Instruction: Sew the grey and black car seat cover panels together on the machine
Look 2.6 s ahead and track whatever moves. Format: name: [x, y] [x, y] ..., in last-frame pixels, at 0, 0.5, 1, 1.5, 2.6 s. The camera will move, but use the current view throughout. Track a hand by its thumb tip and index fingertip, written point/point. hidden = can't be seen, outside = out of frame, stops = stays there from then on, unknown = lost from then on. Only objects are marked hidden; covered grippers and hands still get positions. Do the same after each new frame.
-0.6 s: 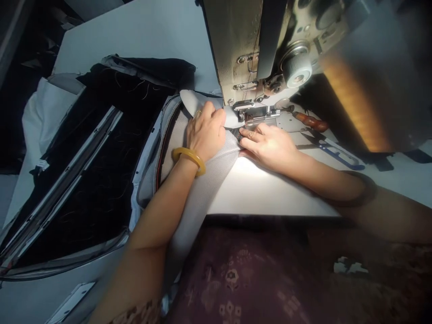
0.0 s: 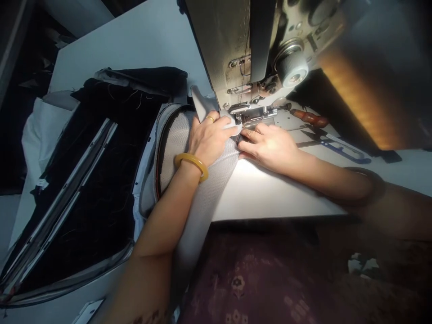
grey and black car seat cover: [132, 180] [129, 176] [129, 173] [130, 161] [122, 140]
right hand: [237, 155]/[244, 147] [238, 151]/[245, 145] [239, 147]/[246, 143] [241, 144]/[244, 141] [244, 142]/[242, 139]

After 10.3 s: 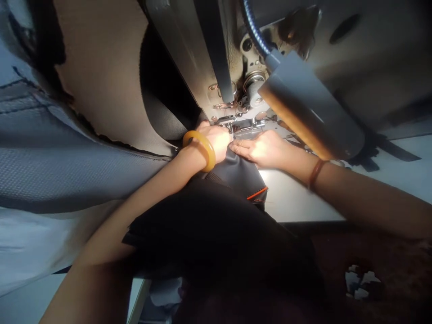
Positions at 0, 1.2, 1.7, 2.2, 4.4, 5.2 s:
grey and black car seat cover: [155, 144] [154, 143] [146, 157] [147, 158] [147, 173] [156, 170]
curved light grey fabric strip: hidden [210, 126] [185, 135] [185, 135] [193, 139] [198, 139]
left hand: [225, 144]/[224, 146] [229, 150]/[225, 153] [220, 156]/[223, 152] [221, 153]/[225, 158] [231, 169]/[228, 160] [224, 158]/[234, 156]

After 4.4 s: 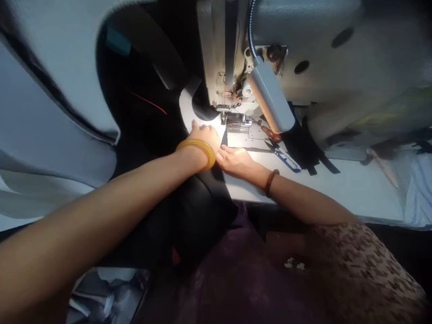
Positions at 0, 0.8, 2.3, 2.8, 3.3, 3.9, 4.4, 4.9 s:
grey and black car seat cover: [145, 131] [153, 133] [157, 119] [155, 154] [155, 124] [152, 123] [152, 116] [157, 112]
curved light grey fabric strip: [193, 117] [196, 120] [197, 110] [200, 109] [203, 108] [200, 105] [198, 102] [197, 100]
left hand: [217, 149]/[216, 143] [214, 141]/[222, 144] [212, 138]/[216, 142] unknown
right hand: [222, 155]/[218, 157] [219, 151]/[220, 159] [216, 149]/[213, 147] [219, 141]/[214, 137] [221, 149]/[212, 143] [221, 149]/[215, 148] [222, 142]/[215, 139] [221, 140]/[219, 142]

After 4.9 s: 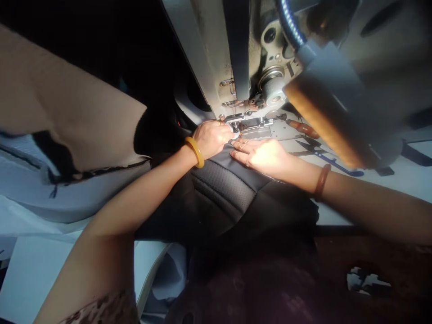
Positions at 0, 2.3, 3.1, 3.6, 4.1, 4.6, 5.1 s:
grey and black car seat cover: [159, 144] [155, 142] [159, 139] [149, 129] [157, 157] [153, 148] [153, 162]
curved light grey fabric strip: [197, 114] [184, 115] [189, 115] [182, 109] [184, 118] [185, 127] [187, 133]
left hand: [228, 136]/[231, 137] [222, 131]/[225, 133] [230, 135]/[228, 139] [216, 129]/[222, 130] unknown

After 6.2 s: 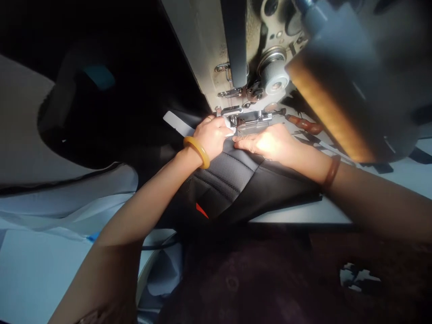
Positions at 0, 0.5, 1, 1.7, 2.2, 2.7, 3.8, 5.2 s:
grey and black car seat cover: [149, 148] [153, 152] [155, 150] [148, 140] [149, 151] [150, 163] [137, 151] [140, 152]
curved light grey fabric strip: [182, 127] [184, 128] [183, 144] [181, 137] [219, 123] [219, 123] [214, 123] [224, 123]

